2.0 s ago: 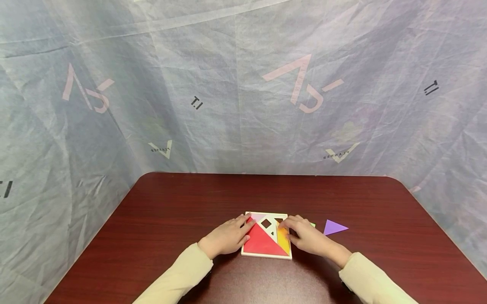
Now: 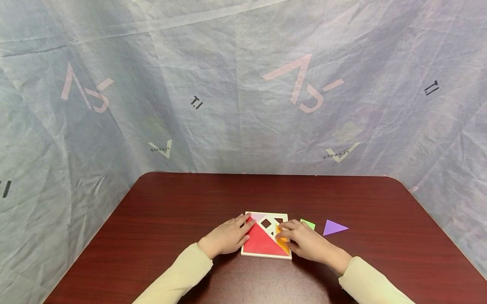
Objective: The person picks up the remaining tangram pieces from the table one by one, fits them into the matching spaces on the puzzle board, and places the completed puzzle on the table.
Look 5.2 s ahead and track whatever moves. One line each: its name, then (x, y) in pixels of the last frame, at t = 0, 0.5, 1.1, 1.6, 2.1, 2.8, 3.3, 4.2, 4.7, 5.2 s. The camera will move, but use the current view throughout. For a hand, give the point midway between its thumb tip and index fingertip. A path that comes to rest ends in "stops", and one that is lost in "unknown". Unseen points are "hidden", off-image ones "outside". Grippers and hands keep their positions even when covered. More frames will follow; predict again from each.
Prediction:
right hand: (283, 243) (284, 244) (284, 242) (289, 233) (301, 227) (308, 227) stops

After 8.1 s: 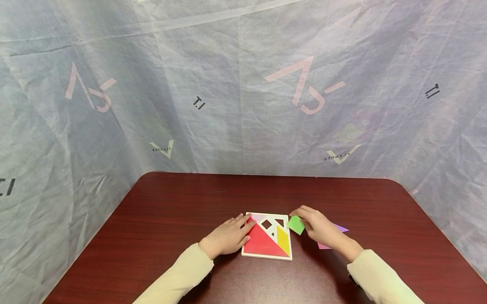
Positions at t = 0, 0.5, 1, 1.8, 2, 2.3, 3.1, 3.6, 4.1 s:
green square tangram piece: (297, 225) (289, 223) (281, 222) (274, 222) (272, 223) (270, 224) stops
right hand: (298, 219) (291, 216) (283, 216) (277, 216) (275, 217) (273, 217) (270, 220) stops

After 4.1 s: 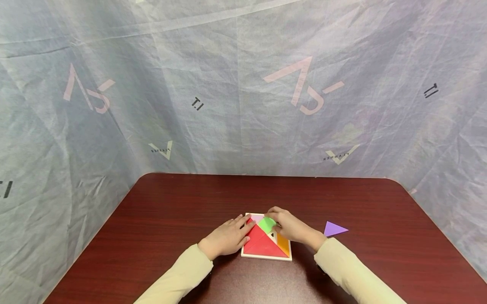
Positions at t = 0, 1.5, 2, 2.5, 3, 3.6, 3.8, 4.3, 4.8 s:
right hand: (269, 222) (271, 229) (270, 231) (270, 232) (272, 228) (286, 225) (292, 225) (304, 228) (313, 235)

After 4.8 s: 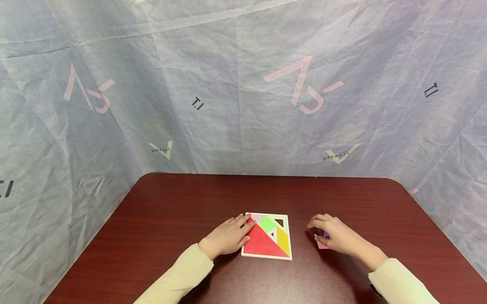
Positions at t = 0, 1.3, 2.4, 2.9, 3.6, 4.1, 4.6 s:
right hand: (313, 234) (316, 242) (317, 243) (317, 243) (317, 245) (316, 243) (314, 241)

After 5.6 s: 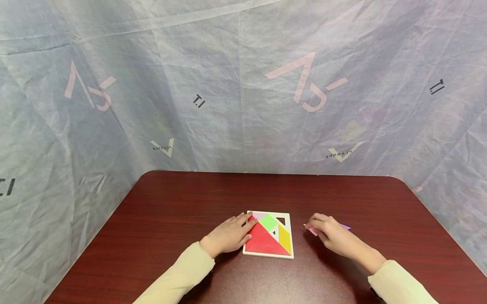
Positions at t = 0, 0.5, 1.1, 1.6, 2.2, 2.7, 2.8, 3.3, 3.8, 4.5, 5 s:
small pink triangle tangram piece: (313, 231) (305, 227) (299, 227) (293, 228) (286, 230) (283, 231) (282, 232) (278, 232) stops
right hand: (312, 230) (304, 227) (301, 225) (293, 227) (286, 229) (282, 231) stops

